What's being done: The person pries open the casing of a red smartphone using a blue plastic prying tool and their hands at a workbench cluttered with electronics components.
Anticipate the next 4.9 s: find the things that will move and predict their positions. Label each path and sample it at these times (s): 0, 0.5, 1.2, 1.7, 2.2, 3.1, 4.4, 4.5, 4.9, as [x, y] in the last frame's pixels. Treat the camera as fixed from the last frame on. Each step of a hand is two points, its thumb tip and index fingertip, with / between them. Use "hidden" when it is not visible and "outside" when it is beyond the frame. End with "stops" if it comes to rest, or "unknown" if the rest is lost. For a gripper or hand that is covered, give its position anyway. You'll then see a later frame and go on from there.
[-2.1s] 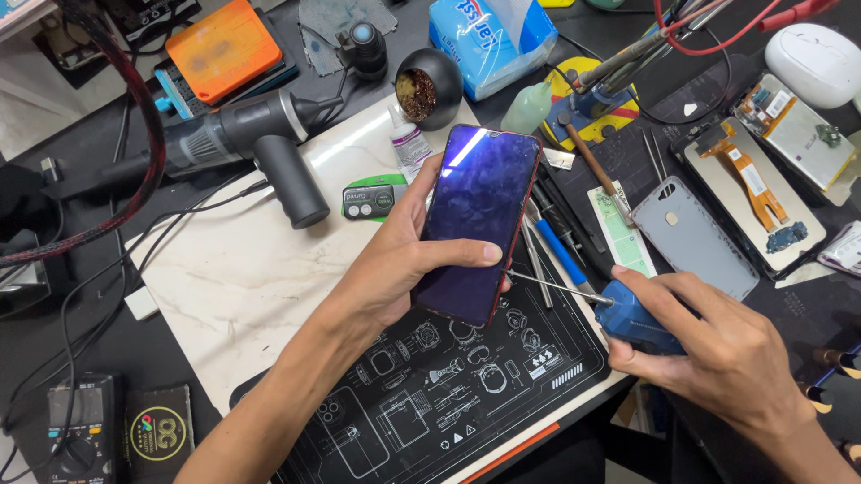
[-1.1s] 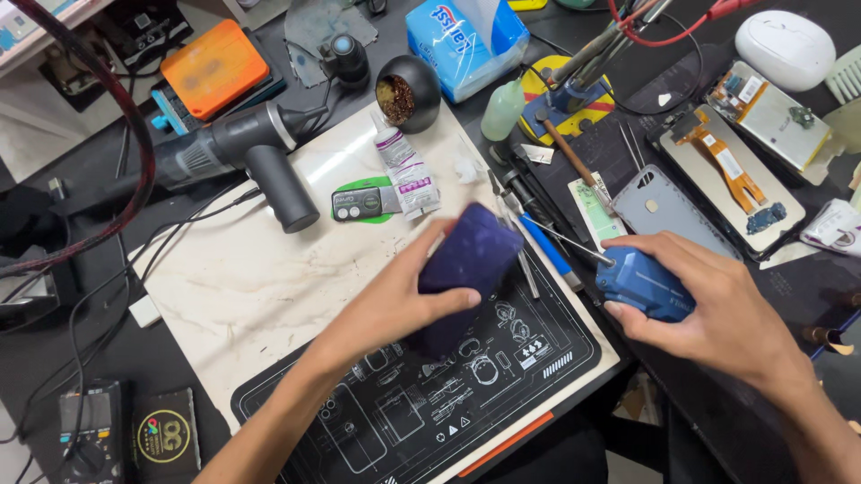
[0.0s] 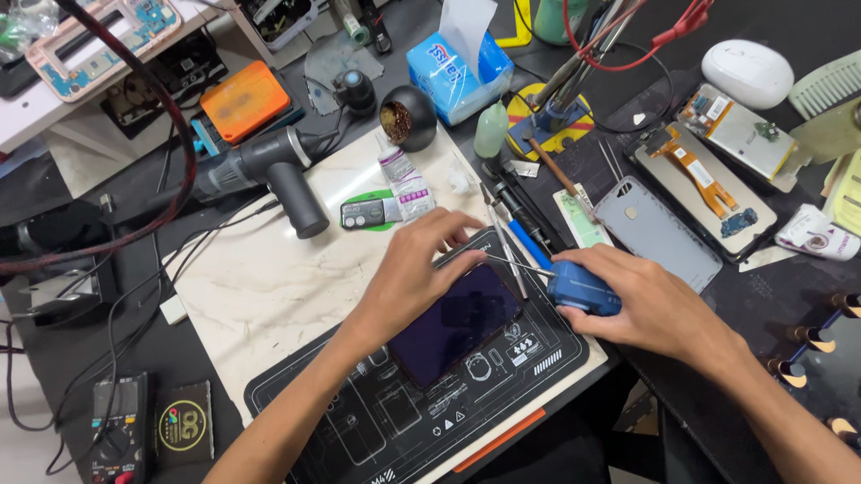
red smartphone with dark screen: [455, 325] [455, 325] [455, 325] [455, 325] [455, 325] [460, 290] [447, 230] stops
blue tool with thin metal shaft: [583, 289] [598, 281] [652, 259] [623, 266] [624, 266] [632, 255] [609, 297] stops
left hand: [481, 260]/[475, 235] [478, 260]/[474, 257] [430, 230]/[427, 229] [448, 235]/[436, 230] [435, 237]/[436, 222] [456, 313]/[434, 296] [462, 264]/[455, 200] stops
right hand: [567, 313]/[560, 258] [583, 310]/[566, 245] [620, 290]/[610, 229] [601, 293]/[594, 226] [600, 294]/[595, 228] [610, 281]/[614, 222] [589, 326]/[590, 256] stops

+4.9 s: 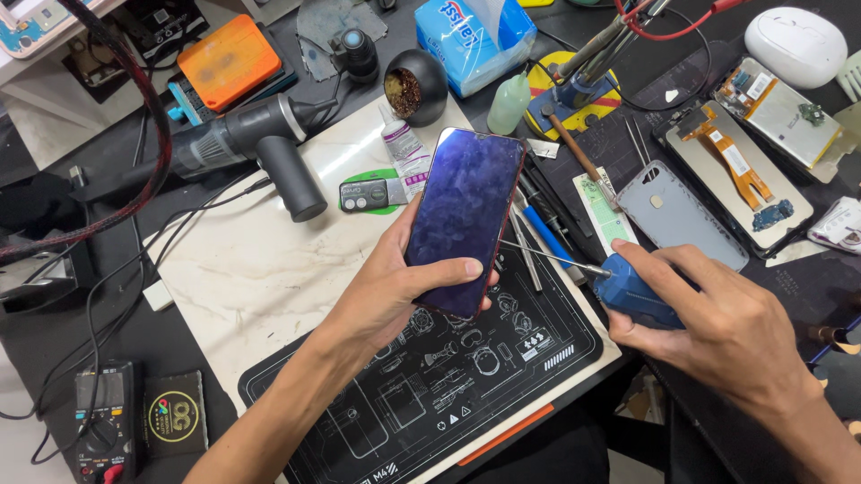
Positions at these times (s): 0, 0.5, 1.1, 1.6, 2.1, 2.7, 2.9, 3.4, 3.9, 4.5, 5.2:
red smartphone with dark screen: [464, 222] [459, 223] [458, 222] [458, 223] [458, 221] [456, 220] [457, 220] [458, 221] [448, 214] [449, 205] [447, 206]
blue tool with thin metal shaft: [638, 292] [633, 299] [627, 305] [627, 305] [626, 306] [619, 312] [619, 311] [615, 311] [620, 310] [623, 293] [623, 303]
left hand: [481, 270]/[471, 189] [477, 266]/[470, 190] [475, 262]/[469, 191] [474, 261]/[467, 192] [473, 259]/[464, 185] [471, 257]/[466, 188] [470, 257]/[466, 192] [466, 254]/[467, 198] [463, 241]/[462, 193] [468, 261]/[459, 185] [464, 266]/[460, 186]
right hand: [612, 322]/[622, 248] [608, 330]/[617, 254] [606, 333]/[609, 260] [602, 333]/[607, 260] [602, 333]/[605, 263] [597, 338]/[597, 269] [596, 335]/[597, 267] [586, 337]/[590, 270] [596, 332]/[600, 265] [592, 316]/[601, 251] [596, 325]/[601, 259]

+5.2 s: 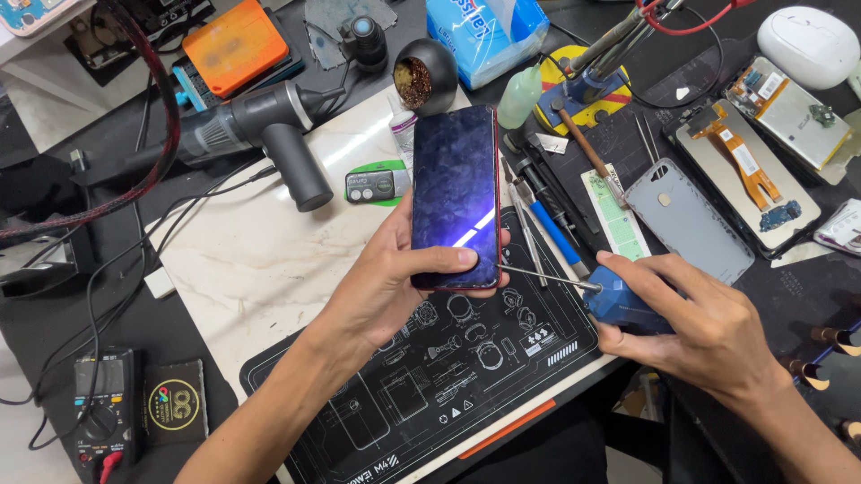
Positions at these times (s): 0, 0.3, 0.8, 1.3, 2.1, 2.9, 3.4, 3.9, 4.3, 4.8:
red smartphone with dark screen: [456, 199] [456, 199] [456, 196] [449, 192] [423, 205] [421, 206] [423, 205] [425, 208] [426, 209] [539, 245]
blue tool with thin metal shaft: [628, 301] [628, 301] [629, 301] [619, 305] [596, 303] [583, 313] [577, 321] [566, 330] [571, 329] [691, 298]
left hand: [473, 259]/[469, 179] [474, 261]/[468, 178] [471, 260]/[464, 174] [468, 248]/[462, 176] [450, 229]/[434, 182] [448, 231]/[431, 187] [451, 231]/[432, 185] [453, 231]/[434, 188] [453, 231]/[434, 188] [500, 300]/[517, 241]
right hand: [600, 322]/[608, 257] [598, 327]/[607, 258] [599, 325]/[609, 258] [594, 331]/[602, 264] [565, 322]/[581, 262] [555, 333]/[567, 272] [548, 341]/[559, 279] [538, 352]/[545, 289] [542, 351]/[550, 287] [684, 314]/[651, 247]

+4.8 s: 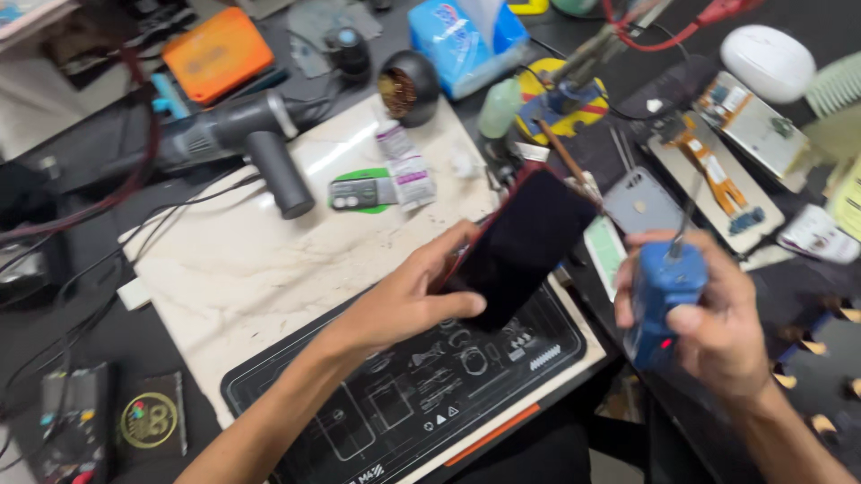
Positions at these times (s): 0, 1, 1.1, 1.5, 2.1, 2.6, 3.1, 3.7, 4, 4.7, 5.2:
red smartphone with dark screen: [519, 250] [471, 242] [451, 233] [409, 204] [410, 204] [409, 204] [405, 202] [417, 204] [486, 234] [456, 332] [401, 336]
blue tool with thin metal shaft: [666, 298] [608, 328] [604, 302] [605, 298] [603, 297] [598, 302] [594, 301] [601, 327] [589, 337] [566, 363] [618, 318]
left hand: [483, 306]/[498, 247] [484, 268]/[468, 220] [466, 247]/[454, 211] [418, 218]/[406, 183] [420, 218]/[408, 187] [419, 217]/[406, 188] [418, 215]/[402, 182] [438, 229]/[420, 190] [466, 264]/[471, 221] [487, 294]/[498, 283] [451, 307]/[466, 307]
right hand: [660, 314]/[627, 249] [607, 333]/[561, 283] [591, 331]/[575, 268] [575, 310]/[587, 252] [571, 309]/[588, 251] [565, 317]/[582, 256] [562, 319]/[577, 257] [590, 345]/[558, 280] [592, 340]/[545, 290] [558, 391]/[527, 325] [596, 349]/[587, 277]

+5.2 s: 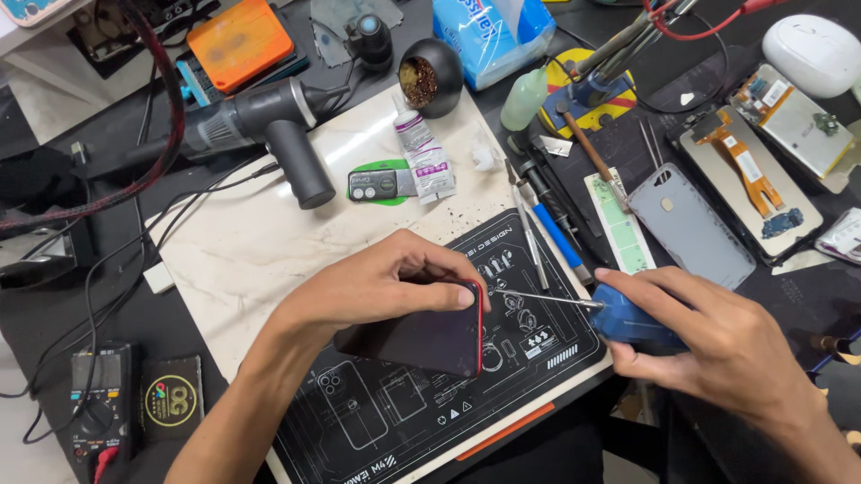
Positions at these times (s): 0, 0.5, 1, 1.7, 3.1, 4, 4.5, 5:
blue tool with thin metal shaft: [638, 320] [634, 327] [632, 327] [628, 328] [621, 331] [614, 329] stops
right hand: [614, 351]/[607, 277] [611, 358]/[604, 285] [608, 363]/[603, 288] [607, 364]/[598, 290] [602, 364]/[589, 295] [595, 361]/[583, 293] stops

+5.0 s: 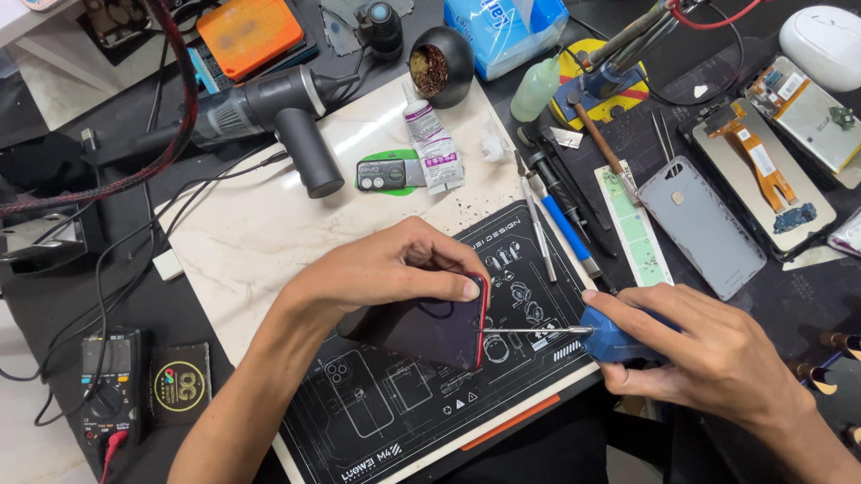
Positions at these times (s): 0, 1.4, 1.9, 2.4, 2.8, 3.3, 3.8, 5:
red smartphone with dark screen: [416, 323] [425, 313] [422, 319] [419, 317] [419, 317] [417, 313] [417, 310] [445, 297]
blue tool with thin metal shaft: [626, 335] [657, 331] [646, 334] [645, 337] [644, 337] [644, 337] [643, 337] [642, 303]
left hand: [470, 297]/[485, 297] [470, 329]/[485, 317] [474, 342]/[486, 329] [470, 340]/[485, 326] [469, 338]/[485, 324] [468, 334]/[483, 320] [466, 327]/[481, 313] [477, 242]/[486, 236]
right hand: [608, 365]/[592, 295] [636, 359]/[629, 289] [627, 372]/[618, 295] [625, 378]/[615, 297] [625, 378]/[615, 295] [627, 375]/[615, 298] [627, 375]/[613, 299] [613, 322]/[627, 256]

